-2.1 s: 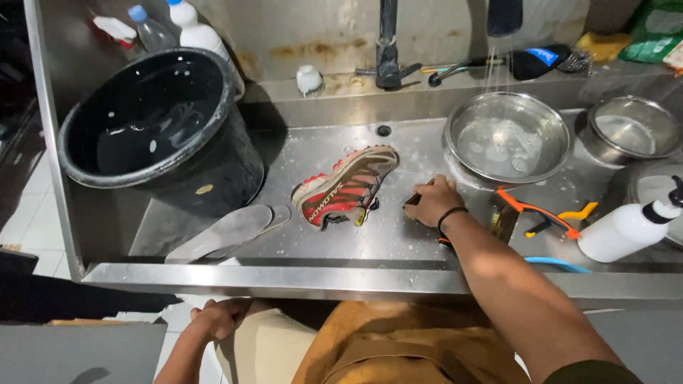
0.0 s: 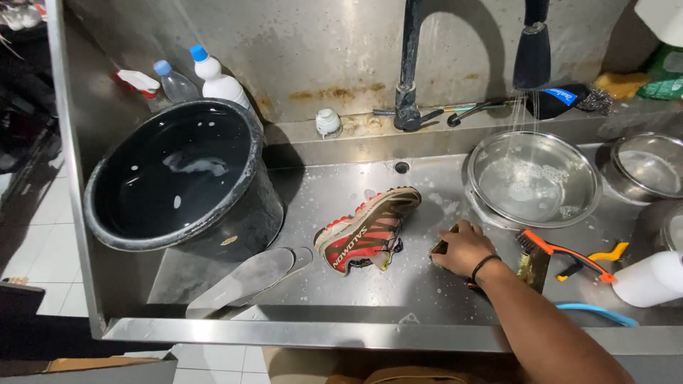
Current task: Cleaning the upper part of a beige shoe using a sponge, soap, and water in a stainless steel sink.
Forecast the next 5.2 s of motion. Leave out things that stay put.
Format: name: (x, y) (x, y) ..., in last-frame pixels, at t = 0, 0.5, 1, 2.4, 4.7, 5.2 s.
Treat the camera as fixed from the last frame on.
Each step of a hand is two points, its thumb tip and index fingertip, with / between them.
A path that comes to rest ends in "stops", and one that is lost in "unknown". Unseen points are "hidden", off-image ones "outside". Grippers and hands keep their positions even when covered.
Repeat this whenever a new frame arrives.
beige and red trail shoe: (365, 231) (365, 231) (365, 231) (371, 217) (364, 220) (367, 220)
wooden scrub brush with yellow bristles: (446, 243) (449, 246) (525, 200) (365, 238) (491, 249) (491, 249)
right hand: (433, 256)/(442, 234) (432, 258)/(445, 239) (511, 205)/(531, 181) (351, 257)/(351, 230) unknown

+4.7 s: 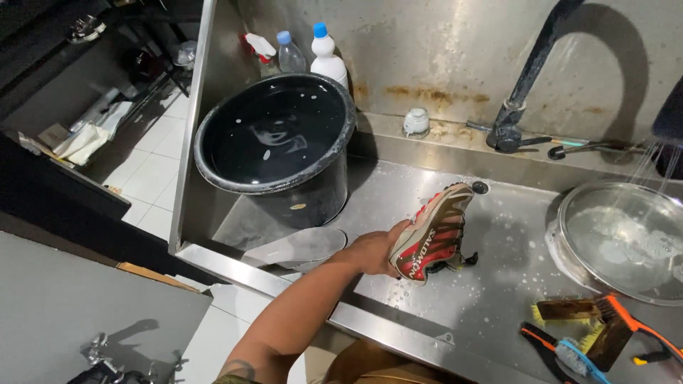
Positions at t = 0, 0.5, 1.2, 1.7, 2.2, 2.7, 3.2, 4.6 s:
beige and red trail shoe: (432, 233) (434, 234) (438, 232) (443, 223) (439, 226) (451, 236) (450, 202) (439, 216)
white soap bottle with black pump: outside outside outside outside outside outside (494, 288) (479, 295)
left hand: (394, 280)/(406, 221) (396, 278)/(407, 221) (436, 263)/(437, 213) (435, 275)/(445, 220) (434, 259)/(435, 208) (426, 245)/(444, 212) (429, 236)/(434, 190) (425, 223)/(437, 216)

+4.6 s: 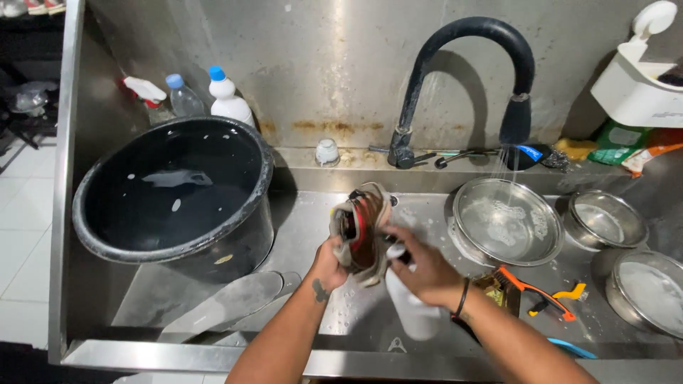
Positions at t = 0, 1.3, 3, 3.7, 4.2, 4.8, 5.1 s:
beige and red trail shoe: (361, 233) (356, 262) (356, 252) (353, 263) (354, 259) stops
white soap bottle with black pump: (412, 297) (627, 312) (609, 322) stops
yellow and green sponge: (576, 149) (576, 149) (580, 177) (495, 210) (390, 232) (347, 248) (385, 238)
left hand: (351, 243)/(359, 233) (334, 266)/(351, 239) (344, 254)/(328, 269) (325, 274)/(341, 259) (343, 265)/(352, 260) (344, 274)/(342, 266) (351, 268)/(361, 257)
right hand: (390, 258)/(387, 224) (648, 307)/outside (604, 190)/(589, 173) (501, 227)/(504, 207) (385, 245)/(392, 228) (352, 255)/(340, 254) (392, 245)/(382, 241)

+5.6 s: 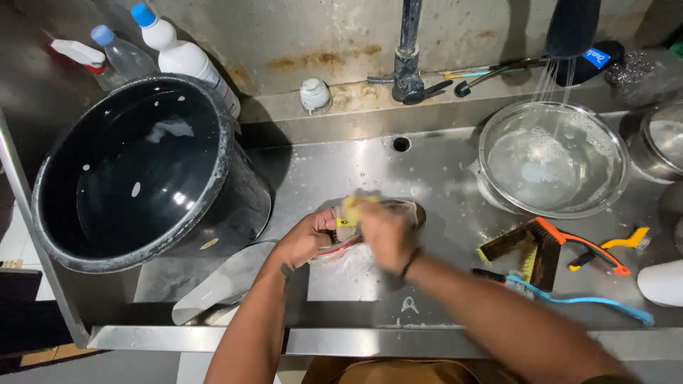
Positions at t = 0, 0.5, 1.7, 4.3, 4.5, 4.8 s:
yellow and green sponge: (359, 207) (353, 229) (401, 219) (428, 236) (428, 234) (413, 239)
left hand: (336, 244)/(348, 230) (346, 235)/(356, 223) (370, 253)/(351, 231) unknown
right hand: (362, 218)/(354, 211) (359, 243)/(347, 237) (404, 228)/(399, 219) (434, 246)/(428, 229) (435, 245)/(429, 228) (419, 247)/(432, 245)

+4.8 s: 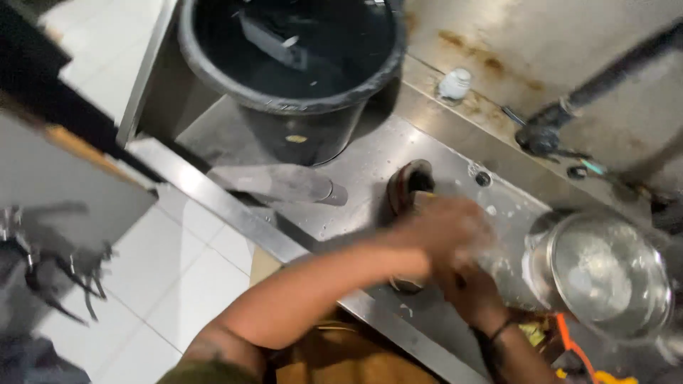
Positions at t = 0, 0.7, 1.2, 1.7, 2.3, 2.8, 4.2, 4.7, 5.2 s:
beige and red trail shoe: (411, 219) (410, 228) (414, 223) (398, 220) (388, 231) (407, 227) (403, 235) (411, 234) (416, 239)
yellow and green sponge: (443, 262) (411, 248) (394, 254) (389, 257) (435, 230) (441, 229) (442, 208) (445, 218) (442, 190)
left hand: (466, 275)/(495, 244) (421, 209)/(435, 192) (435, 212)/(443, 195) (424, 205)/(418, 199) (394, 193)/(371, 191) (405, 253)/(423, 208) (430, 156)/(415, 177) (442, 159)/(423, 183) (455, 160)/(436, 182)
right hand: (444, 272)/(452, 279) (412, 256)/(415, 253) (388, 265)/(387, 259) (394, 270)/(389, 262) (432, 242)/(427, 228) (443, 228)/(445, 223) (444, 218)/(439, 210) (446, 230)/(442, 223) (444, 201)/(434, 197)

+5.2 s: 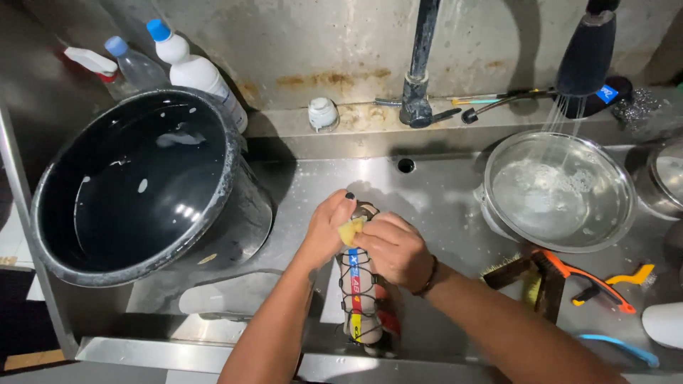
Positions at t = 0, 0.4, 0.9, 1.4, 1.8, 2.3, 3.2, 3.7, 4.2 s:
yellow and green sponge: (351, 230) (372, 245) (367, 236) (404, 252) (523, 186) (375, 274) (369, 269) (371, 257) (368, 247)
left hand: (349, 194)/(349, 219) (352, 197)/(359, 221) (360, 201)/(366, 221) (337, 204)/(346, 222) (356, 218)/(353, 209) (344, 205)/(348, 215) (349, 213)/(352, 213) (348, 207)/(350, 218) (361, 208)/(364, 215)
right hand: (358, 241)/(350, 240) (387, 252)/(373, 252) (368, 257)/(368, 244) (414, 257)/(407, 254) (540, 198)/(526, 191) (378, 280)/(375, 279) (368, 287)/(366, 274) (357, 275)/(365, 272) (366, 295)/(366, 256)

